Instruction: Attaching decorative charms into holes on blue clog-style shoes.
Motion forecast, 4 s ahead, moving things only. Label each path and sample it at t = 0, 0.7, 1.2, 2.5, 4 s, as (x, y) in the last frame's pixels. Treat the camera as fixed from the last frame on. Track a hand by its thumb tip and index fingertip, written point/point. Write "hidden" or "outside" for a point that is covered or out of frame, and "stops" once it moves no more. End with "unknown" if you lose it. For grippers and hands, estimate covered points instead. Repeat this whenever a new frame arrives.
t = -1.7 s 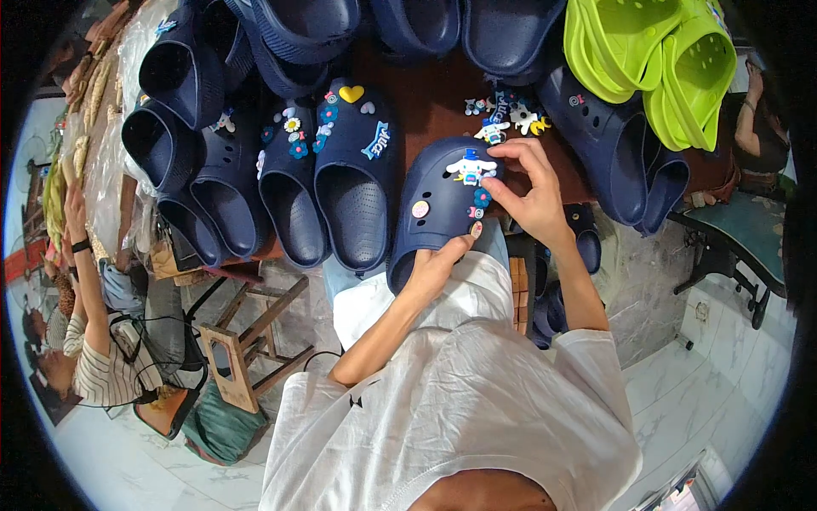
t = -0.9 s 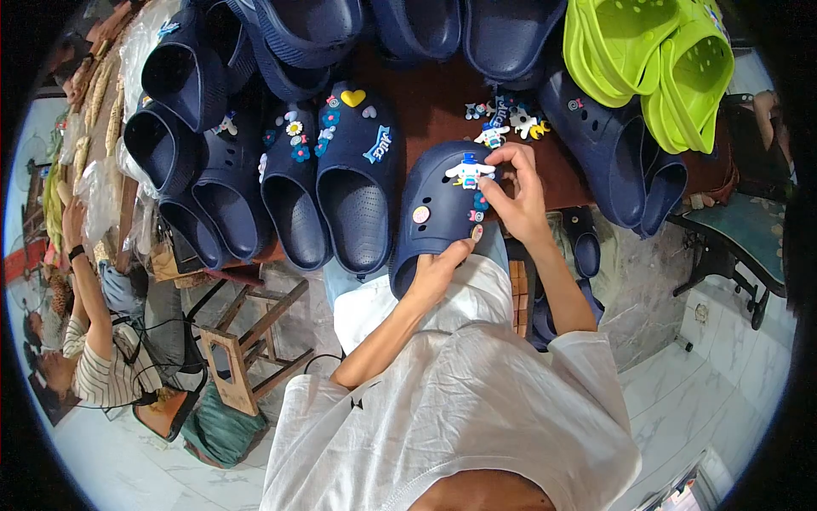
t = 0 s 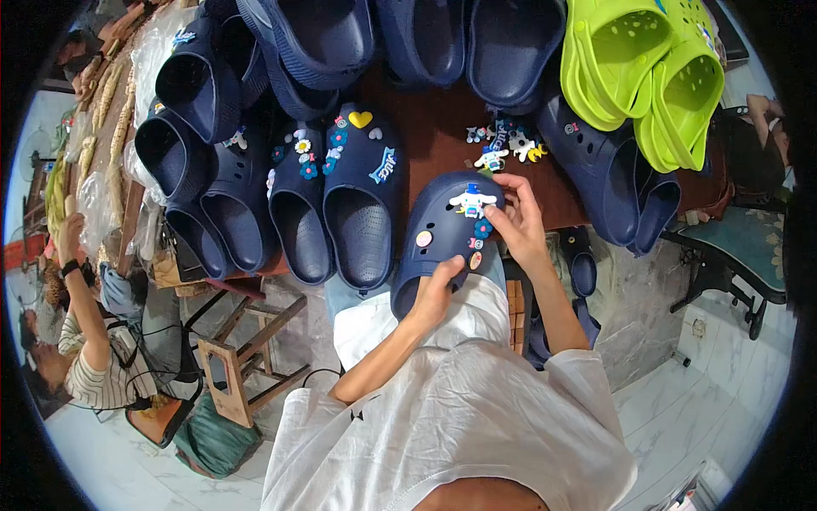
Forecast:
navy clog with charms: (442, 240) (440, 244) (441, 249) (444, 258) (446, 256)
pink and teal candy charm: hidden hidden hidden (488, 222) (474, 213)
left hand: (457, 256)/(467, 246) (443, 254)/(453, 244) (454, 259)/(466, 254) (485, 274)/(490, 262) (476, 266)/(483, 263)
right hand: (486, 210)/(493, 180) (505, 143)/(500, 134) (486, 134)/(490, 122) (490, 223)/(489, 208) (478, 219)/(471, 196)

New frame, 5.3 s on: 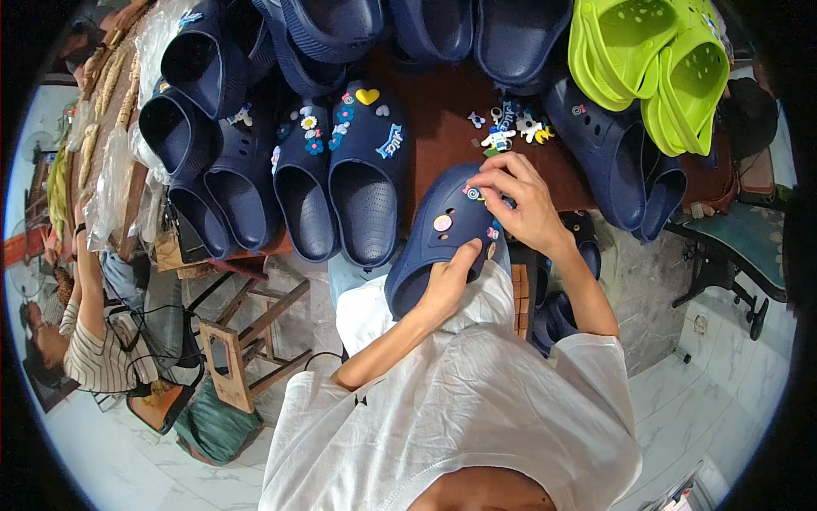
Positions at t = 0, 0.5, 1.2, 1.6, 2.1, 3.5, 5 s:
white puppy charm with blue hat: hidden hidden hidden (503, 189) hidden (507, 188) (508, 211)
pink and teal candy charm: (472, 193) (479, 196) (482, 202) (474, 197) (474, 196) (480, 195) (485, 206)
left hand: (474, 243)/(483, 240) (480, 246)/(487, 249) (484, 254)/(487, 249) (481, 251)/(488, 245) (487, 252)/(488, 244) (462, 231)/(469, 219) (448, 238)/(456, 228)
right hand: (487, 195)/(481, 184) (483, 198)/(484, 189) (482, 202)/(471, 167) (486, 196)/(479, 176) (492, 208)/(498, 197) (491, 188)/(491, 176) (476, 129)/(484, 119)

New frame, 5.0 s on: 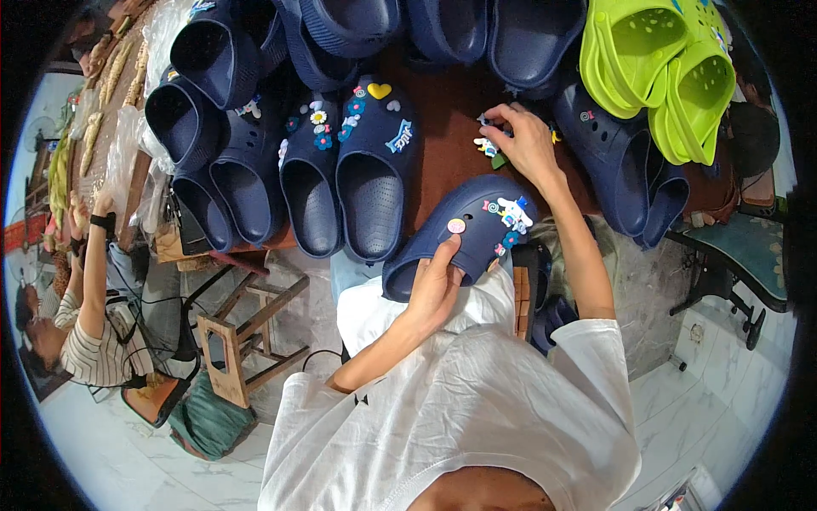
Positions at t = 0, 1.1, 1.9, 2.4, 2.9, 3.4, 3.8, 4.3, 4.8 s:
white puppy charm with blue hat: (513, 212) hidden hidden hidden (524, 225) (522, 221) stops
pink and teal candy charm: (492, 207) hidden hidden hidden (509, 219) (502, 214) stops
small gray-blue animal charm: (484, 120) (480, 222) (485, 227) (480, 224) (487, 225) (480, 221) stops
blue Alice lettering charm: (514, 119) (514, 119) (514, 119) (514, 119) (514, 119) (504, 127) (492, 128) stops
white puppy charm: (535, 131) (535, 131) (535, 131) (535, 131) (531, 133) (528, 135) (525, 137) (516, 144) (516, 144)
left hand: (454, 237)/(462, 227) (480, 253)/(481, 232) (486, 258)/(483, 235) (475, 255)/(478, 233) (476, 260)/(479, 250) (467, 255)/(476, 255) (467, 255)/(469, 249) stops
right hand: (484, 130)/(492, 120) (493, 224)/(492, 216) (494, 225)/(496, 189) (494, 219)/(488, 193) (526, 139)/(526, 122) (526, 138)/(527, 124) (528, 147)/(530, 129) (542, 157)/(563, 143) (530, 153)/(546, 132)

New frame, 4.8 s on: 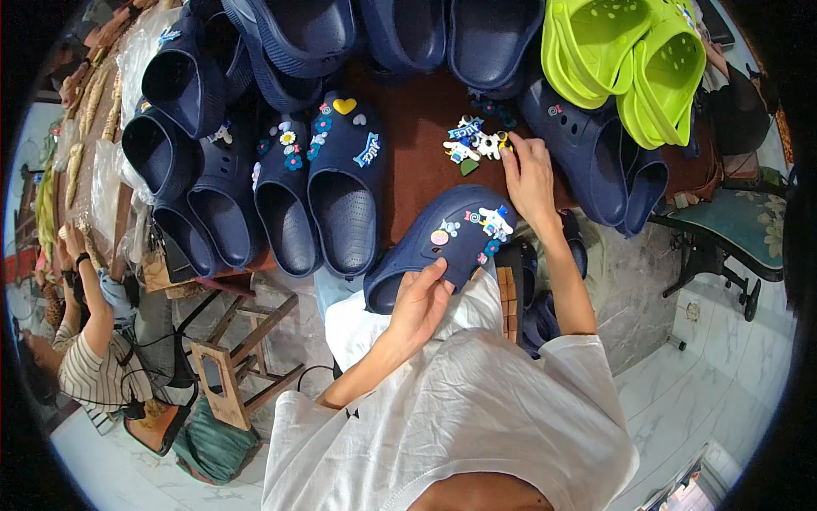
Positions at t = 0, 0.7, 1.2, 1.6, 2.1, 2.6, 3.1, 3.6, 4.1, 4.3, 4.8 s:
small gray charm: hidden hidden hidden hidden hidden hidden (480, 150) (459, 260) (453, 265) (448, 265) (446, 265)
left hand: (443, 259)/(447, 249) (439, 259)/(447, 248) (439, 259)/(444, 252) (434, 259)/(446, 244) (432, 260)/(442, 243) (430, 260)/(442, 245) (432, 258)/(446, 245) (444, 264)/(461, 261) (442, 265)/(460, 259) (443, 267)/(462, 261) (441, 264)/(451, 262)
right hand: (502, 154)/(517, 131) (464, 124)/(487, 95) (488, 140)/(485, 119) (514, 144)/(507, 132) (511, 135)/(506, 124) (484, 160)/(481, 149) (485, 161)/(485, 152) (471, 265)/(463, 252) (460, 272)/(458, 258) stops

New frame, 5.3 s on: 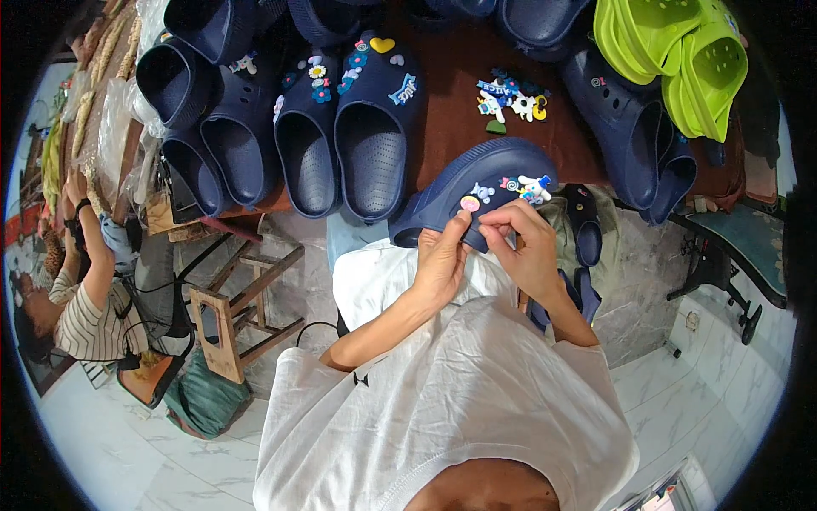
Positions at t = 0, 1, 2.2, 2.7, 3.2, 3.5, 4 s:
white puppy charm with blue hat: (535, 189) (542, 202) (537, 190) (535, 181) (533, 172) hidden hidden
small gray charm: (465, 215) hidden (471, 210) (475, 211) (477, 208) stops
left hand: (463, 210)/(471, 201) (472, 218)/(474, 207) (467, 222)/(474, 239) (472, 211)/(484, 206) (466, 198)/(476, 192) (462, 201)/(480, 195) (471, 210)/(485, 205)
right hand: (487, 228)/(488, 220) (488, 222)/(476, 201) (487, 221)/(489, 213) (506, 212)/(504, 204) (528, 194)/(528, 182) (508, 204)/(504, 186) (500, 213)/(489, 188)

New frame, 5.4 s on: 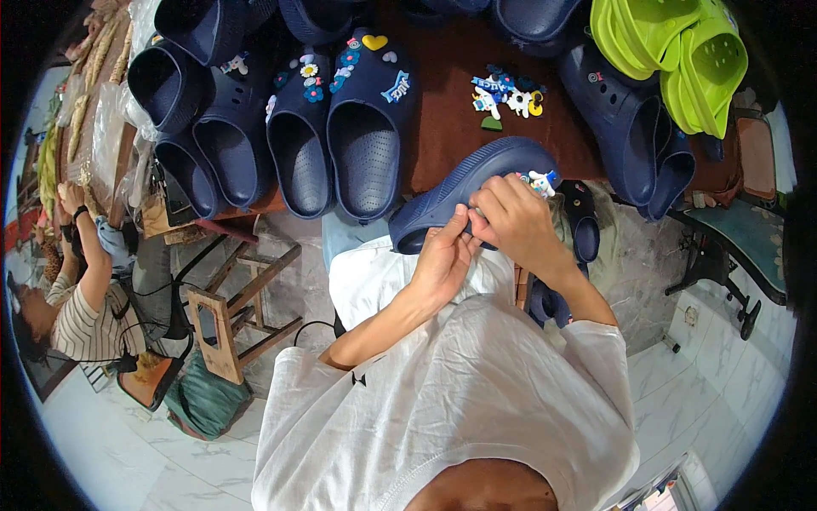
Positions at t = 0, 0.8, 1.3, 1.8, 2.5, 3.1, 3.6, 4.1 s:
navy clog with charms: (474, 194) (476, 197) (476, 195) (479, 184) (471, 188) (468, 201) (468, 205) (460, 207)
white puppy charm with blue hat: (543, 183) (550, 189) (548, 188) (546, 177) (530, 192) (517, 204) (516, 210) (511, 206)
pink and teal candy charm: hidden hidden (530, 182) (527, 172) (508, 183) (492, 192) stops
small gray-blue animal charm: hidden (504, 191) (503, 187) (500, 178) (490, 186) (466, 194) stops
small gray charm: hidden (490, 216) (492, 214) (503, 192) (520, 159) (527, 129) (521, 125) (521, 125)
left hand: (458, 209)/(471, 211) (462, 207)/(478, 206) (460, 205)/(478, 206) (456, 195)/(474, 194) (456, 191)/(472, 184) (448, 202)/(453, 196) stops
right hand: (476, 215)/(484, 206) (472, 228)/(504, 209) (481, 210)/(502, 205) (497, 194)/(505, 196) (516, 171)/(522, 155) (527, 133)/(534, 124) (554, 104)/(551, 89) (550, 113)/(543, 98)

